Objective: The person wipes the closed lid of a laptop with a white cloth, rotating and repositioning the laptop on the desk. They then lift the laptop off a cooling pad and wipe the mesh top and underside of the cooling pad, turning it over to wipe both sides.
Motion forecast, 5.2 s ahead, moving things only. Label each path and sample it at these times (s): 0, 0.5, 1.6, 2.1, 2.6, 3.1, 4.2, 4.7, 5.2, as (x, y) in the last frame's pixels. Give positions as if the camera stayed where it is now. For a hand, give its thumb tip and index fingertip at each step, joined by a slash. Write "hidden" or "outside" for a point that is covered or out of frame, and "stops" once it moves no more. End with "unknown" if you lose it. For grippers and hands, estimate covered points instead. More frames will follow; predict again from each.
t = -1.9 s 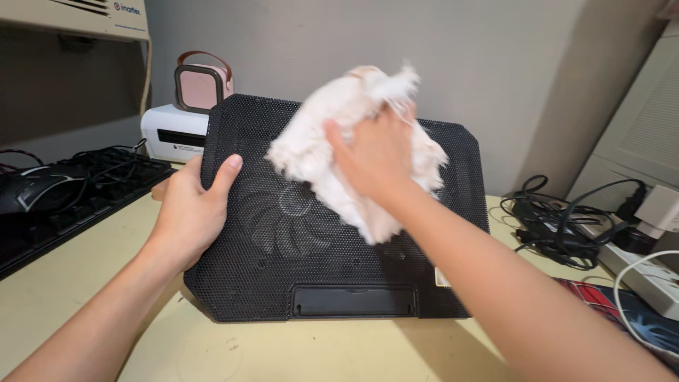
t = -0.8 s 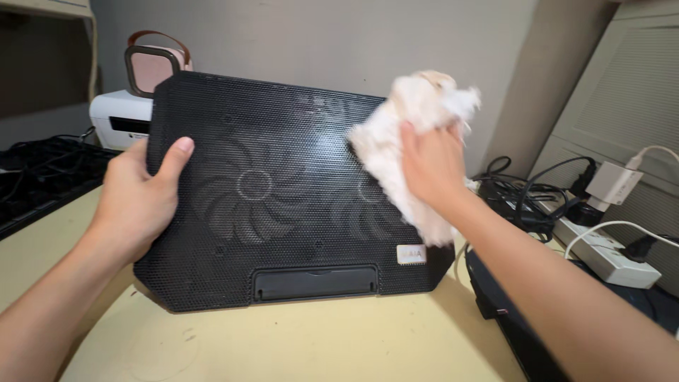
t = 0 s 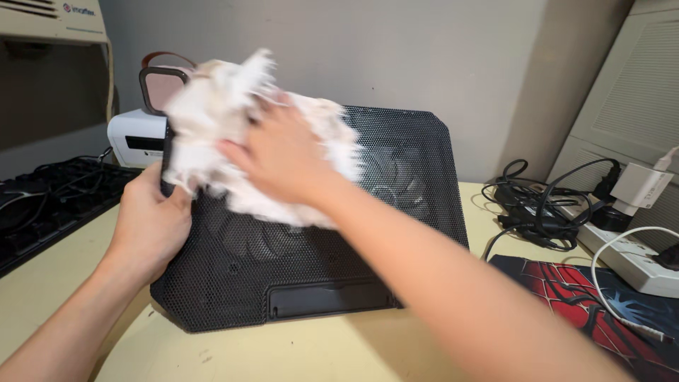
black laptop cooling pad: (316, 214) (315, 208) (316, 208) (290, 199) (284, 161) (345, 165) (379, 205) (328, 192) (312, 195)
white frayed cloth: (260, 143) (421, 212) (434, 203) (473, 193) (556, 246) stops
left hand: (198, 168)/(201, 166) (202, 164)/(199, 165) (198, 162)/(203, 167) (154, 146)/(169, 155) (167, 103)/(139, 109) (218, 128)/(176, 109) (216, 114)/(210, 137) (198, 117)/(218, 139) (180, 124)/(204, 149)
right hand: (226, 147)/(251, 132) (400, 216)/(430, 228) (450, 165)/(437, 182) (480, 156)/(471, 170) (420, 131)/(434, 105) (167, 101)/(350, 54) (597, 140)/(513, 119) (465, 143)/(432, 155) (434, 143)/(418, 150)

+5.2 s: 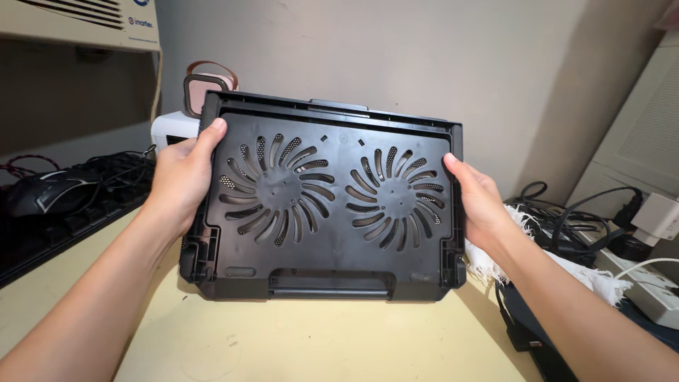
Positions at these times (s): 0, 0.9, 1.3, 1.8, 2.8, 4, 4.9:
black laptop cooling pad: (329, 198) (325, 194) (335, 193) (340, 203) (335, 204) (341, 201) (348, 201)
white frayed cloth: (520, 255) (505, 249) (540, 135) (415, 161) (320, 237) (281, 141) (260, 243)
left hand: (218, 123)/(235, 148) (221, 130)/(232, 143) (229, 137)/(235, 139) (235, 134)/(238, 144) (239, 142)/(240, 158) (208, 119)/(230, 143) (202, 123)/(227, 137)
right hand: (450, 158)/(434, 164) (508, 262)/(516, 248) (542, 146)/(562, 147) (426, 218)/(431, 202) (337, 303)/(309, 280) (270, 185)/(257, 121) (303, 293)/(262, 281)

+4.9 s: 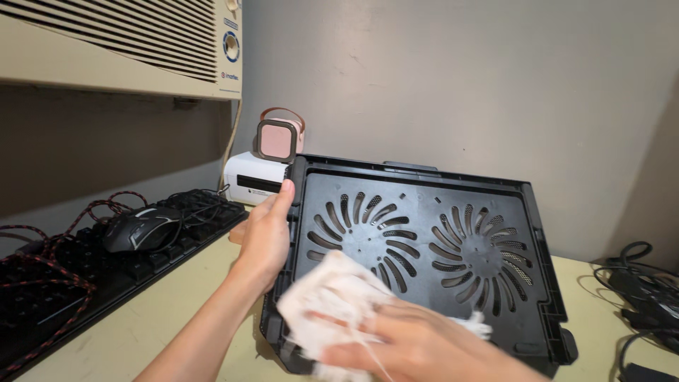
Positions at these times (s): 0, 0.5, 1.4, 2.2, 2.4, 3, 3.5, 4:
black laptop cooling pad: (419, 265) (422, 266) (414, 265) (408, 266) (403, 266) (399, 267) (403, 266) (410, 268)
white frayed cloth: (339, 313) (340, 298) (331, 291) (391, 291) (517, 249) (576, 338) (560, 306) (445, 230)
left hand: (287, 184)/(303, 194) (289, 183)/(309, 196) (273, 181)/(308, 184) (301, 189)/(313, 202) (316, 199)/(315, 207) stops
right hand: (374, 368)/(335, 351) (375, 348)/(322, 324) (344, 357)/(309, 326) (405, 315)/(386, 277) (524, 281)/(498, 233) (602, 362)/(569, 323) (580, 321)/(569, 291) (440, 272)/(425, 222)

